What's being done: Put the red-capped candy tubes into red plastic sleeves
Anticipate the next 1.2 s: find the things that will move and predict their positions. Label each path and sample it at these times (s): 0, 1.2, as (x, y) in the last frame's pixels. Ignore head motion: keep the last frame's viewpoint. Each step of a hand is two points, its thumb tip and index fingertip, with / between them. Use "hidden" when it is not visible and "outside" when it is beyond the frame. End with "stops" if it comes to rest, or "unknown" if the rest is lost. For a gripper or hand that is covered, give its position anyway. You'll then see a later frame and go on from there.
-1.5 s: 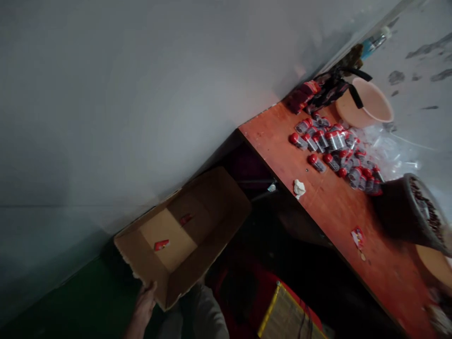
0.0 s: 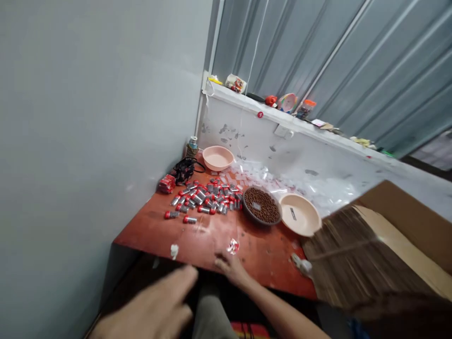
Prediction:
left hand: (168, 277)/(172, 253) (213, 201)/(208, 193)
right hand: (216, 262)/(213, 255) (217, 192)/(217, 187)

